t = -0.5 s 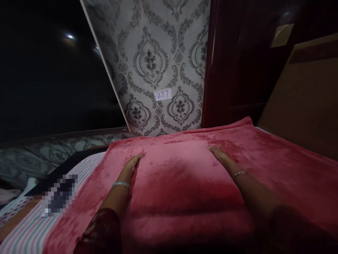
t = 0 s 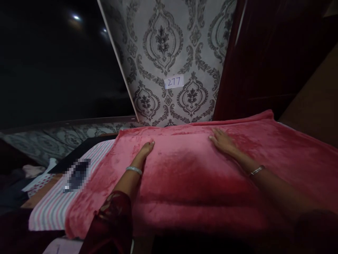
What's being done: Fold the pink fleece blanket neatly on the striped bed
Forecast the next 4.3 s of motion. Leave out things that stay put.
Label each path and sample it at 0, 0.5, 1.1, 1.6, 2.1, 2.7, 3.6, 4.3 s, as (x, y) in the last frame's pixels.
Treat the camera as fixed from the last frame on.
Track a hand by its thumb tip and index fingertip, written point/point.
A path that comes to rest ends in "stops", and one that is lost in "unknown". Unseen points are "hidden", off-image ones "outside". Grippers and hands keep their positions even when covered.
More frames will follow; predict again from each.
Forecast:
left hand: (156, 139)/(155, 142) (151, 144)/(149, 143) (149, 173)/(146, 181) (148, 174)/(146, 181) (149, 176)/(149, 179) (151, 176)/(151, 178) (151, 177)/(152, 177) (150, 177)/(148, 181)
right hand: (209, 137)/(211, 131) (205, 142)/(207, 135) (162, 163)/(161, 161) (163, 155)/(166, 157) (156, 171)/(152, 171) (154, 169)/(153, 174) (156, 169)/(153, 172) (152, 193)/(157, 199)

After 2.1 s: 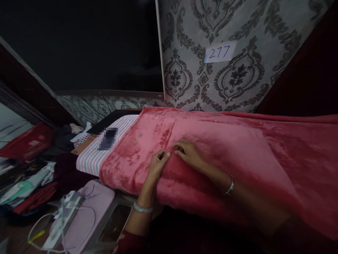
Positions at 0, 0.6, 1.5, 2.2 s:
right hand: (177, 151)/(173, 150) (176, 149)/(174, 153) (177, 149)/(174, 151) (175, 170)/(179, 177)

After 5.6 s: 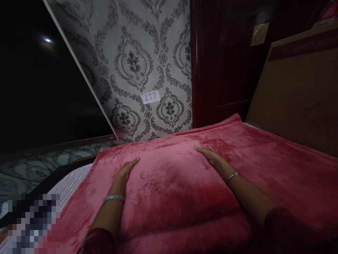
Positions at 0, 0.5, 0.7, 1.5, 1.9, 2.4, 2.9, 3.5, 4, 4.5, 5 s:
small folded pink fleece blanket: (173, 176) (165, 151) (165, 133) (174, 175) stops
left hand: (140, 158)/(138, 162) (120, 138)/(116, 135) (114, 156)/(108, 145) (144, 182)/(140, 168) (160, 163)/(157, 154) (160, 169)/(156, 159) (179, 220)/(187, 196) (179, 219)/(186, 197) (159, 227)/(162, 202) (158, 228)/(160, 202) (149, 222)/(147, 198)
right hand: (194, 148)/(192, 150) (200, 126)/(200, 123) (209, 126)/(211, 120) (191, 175)/(187, 158) (166, 167)/(162, 158) (168, 173)/(163, 163) (167, 183)/(157, 176) (168, 155)/(166, 149) (147, 182)/(139, 174) (147, 160)/(146, 153) (136, 168)/(132, 164)

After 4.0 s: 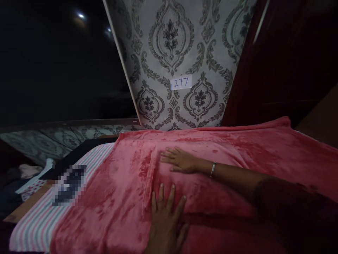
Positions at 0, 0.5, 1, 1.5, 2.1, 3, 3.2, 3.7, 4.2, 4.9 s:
left hand: (178, 220)/(185, 197) (177, 220)/(183, 197) (167, 211)/(169, 189) (166, 206)/(169, 187) (240, 166)/(245, 158) (220, 144)/(222, 142) (218, 143)/(219, 142) (208, 147)/(214, 147) (199, 157)/(205, 149) (183, 142)/(186, 139)
right hand: (169, 172)/(160, 161) (169, 150)/(167, 142) (156, 155)/(152, 150) (179, 166)/(173, 152) (205, 199)/(192, 181) (209, 197)/(194, 179) (208, 197)/(194, 180) (200, 208)/(183, 191) (191, 214)/(171, 195) (189, 215)/(170, 195)

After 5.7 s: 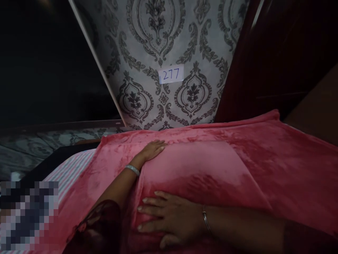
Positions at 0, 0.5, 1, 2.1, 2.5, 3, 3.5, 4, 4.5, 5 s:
left hand: (164, 148)/(167, 144) (180, 172)/(184, 160) (251, 239)/(261, 223) outside/(266, 240) outside/(260, 239) outside/(212, 226) (193, 252)/(194, 219) outside/(194, 222) (185, 238)/(192, 216) (152, 194)/(149, 175)
right hand: (158, 250)/(138, 231) (197, 227)/(180, 219) (203, 167)/(193, 155) (198, 181)/(184, 166) (201, 146)/(196, 137) (182, 163)/(174, 153) (163, 191)/(150, 179) (150, 171)/(145, 158) (143, 159)/(141, 150) (204, 186)/(197, 164)

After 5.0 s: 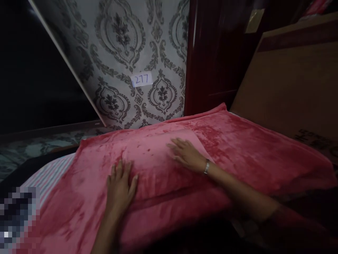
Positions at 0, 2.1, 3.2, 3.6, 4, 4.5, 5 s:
right hand: (170, 160)/(166, 146) (189, 138)/(185, 132) (198, 153)/(193, 148) (187, 166)/(182, 162) (181, 160)/(177, 158) (179, 164)/(175, 163) (179, 163)/(177, 166)

